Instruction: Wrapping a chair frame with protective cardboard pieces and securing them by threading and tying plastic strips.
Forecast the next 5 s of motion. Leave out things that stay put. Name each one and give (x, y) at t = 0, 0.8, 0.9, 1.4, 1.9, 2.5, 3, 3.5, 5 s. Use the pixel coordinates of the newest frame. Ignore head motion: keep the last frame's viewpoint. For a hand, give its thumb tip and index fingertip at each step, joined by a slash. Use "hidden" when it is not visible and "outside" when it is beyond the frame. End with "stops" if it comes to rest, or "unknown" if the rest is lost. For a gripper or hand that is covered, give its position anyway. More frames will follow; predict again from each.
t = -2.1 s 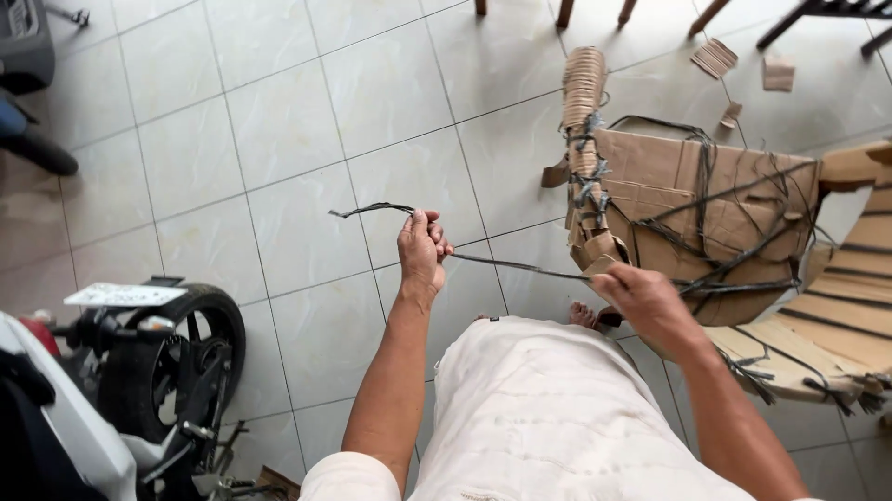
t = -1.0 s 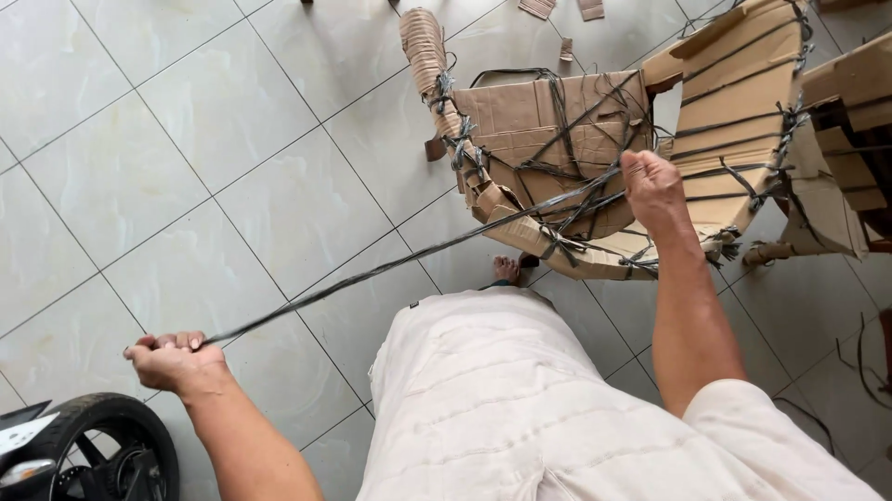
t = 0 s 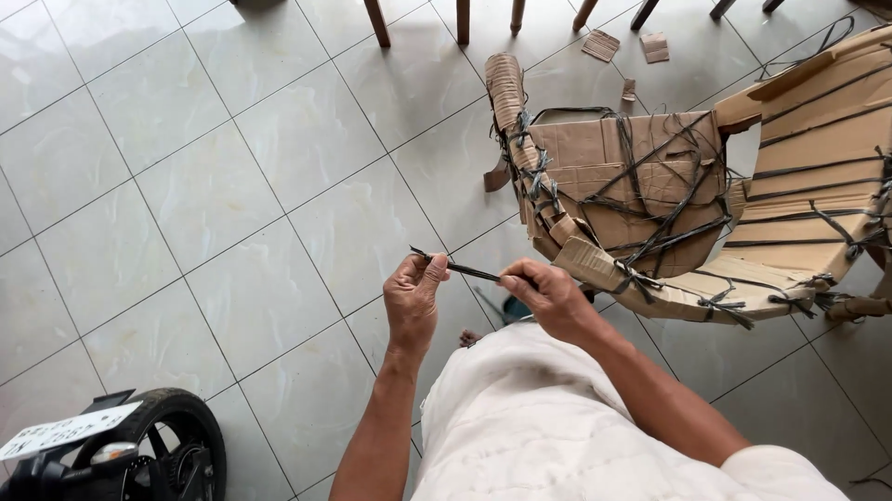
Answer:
black plastic strip: (474, 273) (751, 166) (809, 142) (535, 152) (533, 130) (504, 74) (496, 55) (507, 51) (523, 80)
left hand: (442, 256)/(444, 258) (474, 123)/(481, 134) (480, 126)/(486, 139) (470, 172)/(475, 182) (455, 146)/(464, 152) (457, 57)/(466, 68) (488, 55)/(490, 76) (506, 49)/(510, 67) (514, 71)/(506, 90)
right hand: (506, 278)/(501, 283) (781, 106)/(781, 105) (765, 106)/(766, 106) (532, 154)/(530, 157) (541, 118)/(539, 131) (588, 97)/(584, 113) (537, 61)/(538, 73) (520, 67)/(520, 73) (551, 78)/(550, 91)

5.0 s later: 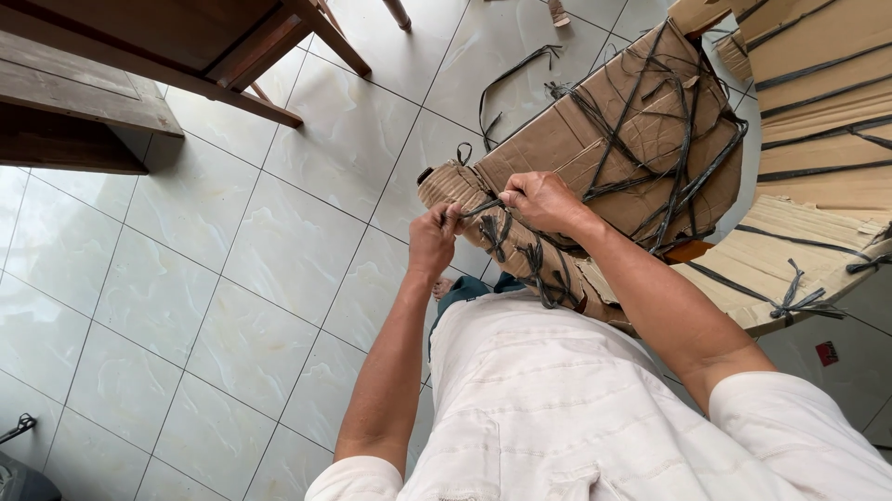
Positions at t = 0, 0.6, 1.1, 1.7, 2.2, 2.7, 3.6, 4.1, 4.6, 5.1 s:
black plastic strip: (477, 209) (457, 210) (461, 208) (462, 222) (462, 216) (473, 204) (449, 197) (436, 190) (451, 186) (446, 204)
left hand: (461, 205)/(464, 222) (458, 196)/(463, 216) (453, 194)/(455, 204) (436, 222)/(430, 218) (462, 223)/(462, 231) (447, 221)/(455, 233) (469, 199)/(474, 202) (448, 198)/(444, 191) (460, 218)/(442, 192) (457, 219)/(441, 195)
right hand: (504, 196)/(509, 205) (467, 216)/(461, 198) (464, 224)/(468, 224) (470, 218)/(467, 227) (462, 216)/(462, 222) (516, 187)/(517, 192) (460, 190)/(449, 188) (456, 208)/(458, 206) (461, 200)/(461, 198) (457, 206)/(450, 205)

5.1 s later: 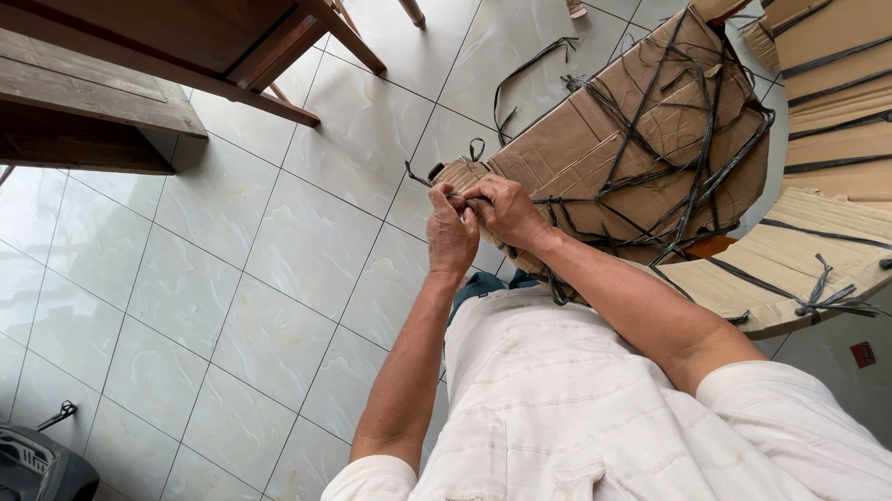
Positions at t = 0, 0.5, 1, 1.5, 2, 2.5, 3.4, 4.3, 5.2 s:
black plastic strip: (457, 198) (463, 198) (469, 205) (469, 209) (470, 207) (472, 204) (481, 201) stops
left hand: (469, 213)/(453, 189) (465, 213)/(454, 192) (478, 213)/(468, 210) (473, 216)/(467, 212) (469, 216)/(468, 218) (463, 217)/(464, 218) (425, 243)/(408, 238) (461, 371)/(462, 364) (566, 367)/(550, 358)
right hand: (469, 200)/(462, 199) (472, 202)/(476, 207) (474, 200)/(478, 209) (470, 199)/(477, 208) (468, 199)/(478, 205) (475, 189)/(490, 197) (507, 182)/(512, 180) (550, 329)/(534, 324) (743, 399)/(725, 399)

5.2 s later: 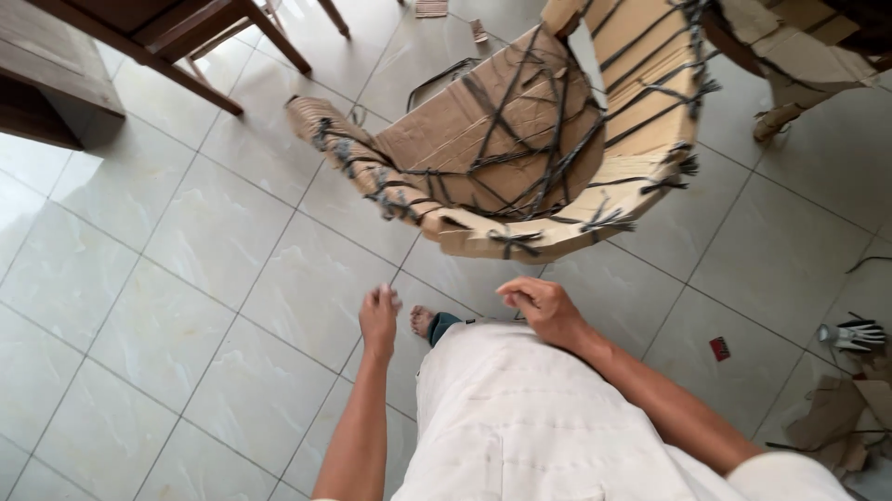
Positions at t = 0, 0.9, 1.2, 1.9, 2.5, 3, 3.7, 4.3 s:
black plastic strip: hidden hidden hidden (558, 149) (499, 172) (532, 148) (616, 169) (632, 147)
left hand: (387, 288)/(383, 289) (452, 225)/(407, 233) (455, 217)/(412, 228) (444, 217)/(408, 230) (447, 218)/(413, 231) (455, 213)/(413, 227) (594, 183)/(597, 209) (482, 195)/(491, 220)
right hand: (514, 294)/(499, 294) (626, 227)/(611, 224) (618, 131)/(603, 130) (538, 193)/(530, 192) (508, 165)/(514, 166) (573, 161)/(582, 169) (651, 151)/(648, 173) (768, 89)/(772, 113)

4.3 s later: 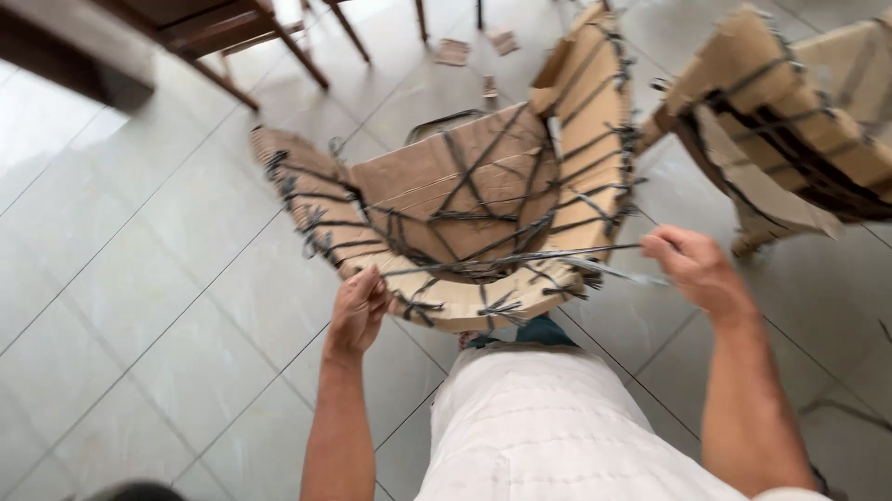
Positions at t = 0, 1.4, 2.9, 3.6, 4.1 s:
black plastic strip: (516, 259) (647, 219) (756, 192) (568, 166) (562, 156)
left hand: (377, 266)/(378, 291) (649, 254)/(648, 261) (499, 204)/(505, 208) (556, 153)/(555, 162) (544, 142)/(549, 140)
right hand: (644, 240)/(647, 262) (655, 253)/(638, 231) (770, 137)/(770, 143) (592, 139)/(596, 142) (597, 162)/(594, 160)

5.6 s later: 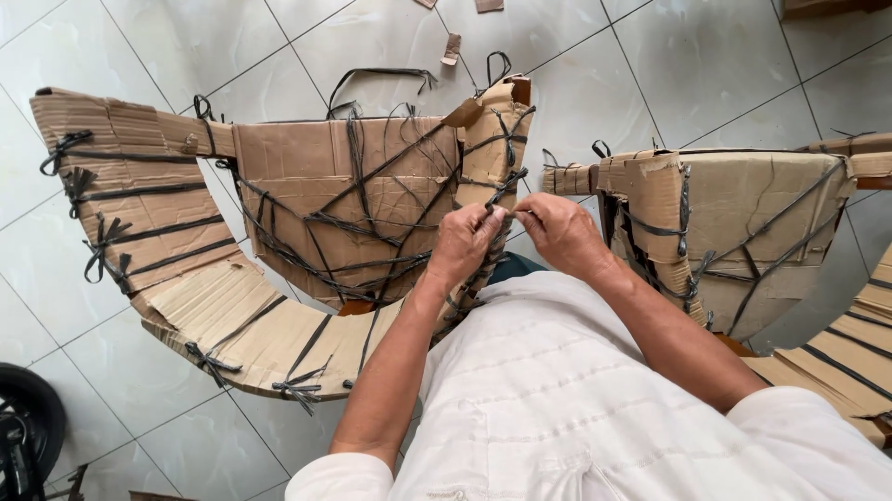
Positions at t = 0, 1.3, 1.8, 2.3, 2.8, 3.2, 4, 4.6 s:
black plastic strip: (499, 209) (480, 223) (493, 219) (520, 226) (503, 219) (495, 206) (488, 202) (481, 207)
left hand: (501, 209)/(494, 230) (469, 190)/(472, 193) (484, 228)/(475, 236) (497, 209)/(506, 218) (504, 228)/(504, 224) (502, 216)/(505, 221) (482, 214)/(474, 193) (489, 226)/(480, 193)
right hand: (519, 213)/(514, 211) (493, 230)/(495, 231) (503, 217)/(505, 223) (573, 239)/(577, 249) (506, 199)/(508, 217) (504, 206)/(493, 202) (495, 209)/(496, 210) (494, 216)/(490, 212)

